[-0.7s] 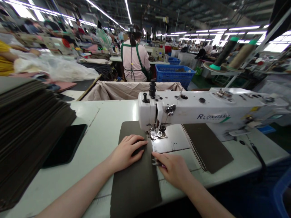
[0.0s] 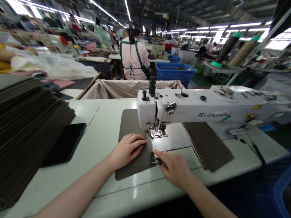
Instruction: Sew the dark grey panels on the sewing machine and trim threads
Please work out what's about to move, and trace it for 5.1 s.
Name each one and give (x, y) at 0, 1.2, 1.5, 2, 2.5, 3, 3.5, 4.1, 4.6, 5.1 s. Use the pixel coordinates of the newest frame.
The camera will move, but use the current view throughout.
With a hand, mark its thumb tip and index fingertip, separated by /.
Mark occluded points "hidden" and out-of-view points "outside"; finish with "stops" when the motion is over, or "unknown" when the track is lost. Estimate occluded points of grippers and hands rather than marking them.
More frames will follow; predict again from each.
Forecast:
dark grey folded panel: (135, 142) (132, 121) (131, 120) (131, 121) (131, 122) (120, 138) (104, 193) (119, 184) (122, 200) (125, 201)
pink thread snips: (158, 161) (160, 163) (160, 163) (160, 163) (160, 162) (159, 161) (195, 197) (179, 197) (192, 203) (188, 200)
left hand: (141, 147)/(148, 142) (142, 145)/(148, 136) (142, 144)/(147, 135) (142, 144)/(147, 134) (141, 144)/(144, 130) (137, 139)/(132, 133) outside/(111, 197) outside/(121, 196) (170, 205)/(179, 189) (177, 202)/(181, 190)
right hand: (162, 164)/(153, 151) (162, 165)/(153, 153) (162, 165)/(153, 153) (162, 164)/(153, 154) (162, 164)/(154, 153) (160, 165)/(154, 153) (197, 190)/(191, 210) (178, 199)/(174, 192) (186, 209)/(186, 211) (186, 203)/(183, 198)

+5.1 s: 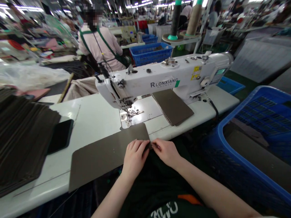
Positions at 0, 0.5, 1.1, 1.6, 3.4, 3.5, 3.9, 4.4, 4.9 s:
dark grey folded panel: (110, 154) (113, 153) (113, 152) (114, 153) hidden hidden outside outside outside
pink thread snips: (156, 145) (163, 151) (158, 152) (164, 147) (172, 141) (168, 143) (179, 134) (177, 127) (179, 126)
left hand: (148, 148)/(150, 141) (152, 151)/(156, 148) (151, 154)/(152, 153) (137, 180)/(143, 181) unknown
right hand: (154, 147)/(152, 146) (156, 155)/(159, 157) (157, 156)/(160, 157) (162, 151)/(164, 148) (164, 146)/(162, 145) (162, 147)/(160, 147) (171, 134)/(171, 128) (178, 127)/(173, 118) (182, 125)/(174, 117)

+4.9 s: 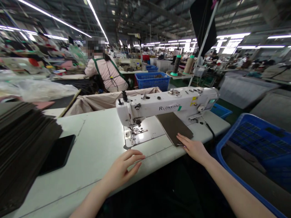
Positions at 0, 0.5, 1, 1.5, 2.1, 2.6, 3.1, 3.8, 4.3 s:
dark grey folded panel: (175, 128) (154, 160) (120, 181) (118, 174) (124, 165) (124, 164) (124, 165) (123, 161) (121, 153)
pink thread snips: (183, 146) (149, 206) (135, 144) (138, 144) stops
left hand: (139, 164)/(147, 158) (148, 160)/(154, 149) (121, 174)/(121, 157) (125, 163)/(128, 147) (131, 154)/(133, 140) (131, 154)/(133, 140) (130, 153)/(133, 140) (128, 150)/(133, 141) (128, 150)/(133, 141)
right hand: (185, 145)/(177, 137) (150, 204)/(149, 197) (137, 145)/(129, 138) (141, 144)/(135, 138) stops

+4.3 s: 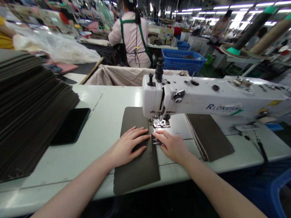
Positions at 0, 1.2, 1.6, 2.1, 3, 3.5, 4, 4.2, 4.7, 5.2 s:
dark grey folded panel: (136, 147) (135, 116) (134, 110) (134, 109) (135, 109) (115, 164) (129, 179) stops
pink thread snips: (157, 142) (156, 142) (158, 142) (158, 142) (157, 141) (177, 166) (183, 195) (187, 190) (186, 186) (184, 183)
left hand: (145, 147)/(152, 137) (143, 143)/(150, 134) (143, 139)/(147, 127) (144, 139)/(147, 125) (145, 140)/(145, 123) (119, 156)/(124, 142) (132, 170)/(144, 162) (131, 172)/(144, 163) (132, 170)/(147, 159) (133, 170)/(147, 160)
right hand: (160, 143)/(153, 134) (161, 144)/(153, 134) (162, 144)/(154, 134) (162, 144)/(154, 134) (161, 144)/(155, 135) (175, 169)/(172, 166) (183, 201)/(183, 202) (188, 197)/(189, 197) (187, 194)/(188, 193) (184, 190)/(185, 192)

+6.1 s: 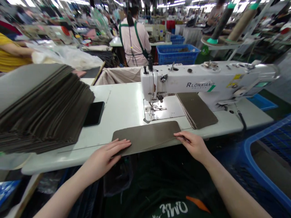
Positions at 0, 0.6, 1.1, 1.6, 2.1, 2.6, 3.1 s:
dark grey folded panel: (146, 136) (151, 163) (142, 150) (136, 140) (131, 133) stops
pink thread snips: (185, 139) (202, 133) (184, 142) (174, 128) (170, 144) (170, 135) (169, 108)
left hand: (123, 155)/(131, 144) (108, 142)/(112, 136) unknown
right hand: (179, 139)/(175, 136) (192, 135)/(189, 138) (177, 141)/(174, 140) (167, 129)/(163, 131) (164, 146)/(161, 149) (162, 136)/(160, 138) (164, 101)/(160, 105)

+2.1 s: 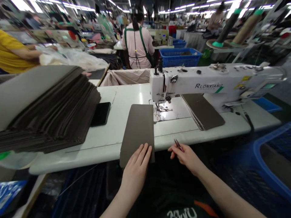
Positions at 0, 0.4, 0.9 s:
pink thread snips: (179, 145) (179, 136) (178, 108)
right hand: (173, 146)/(170, 150) (171, 137)/(168, 139) (173, 101)/(168, 105)

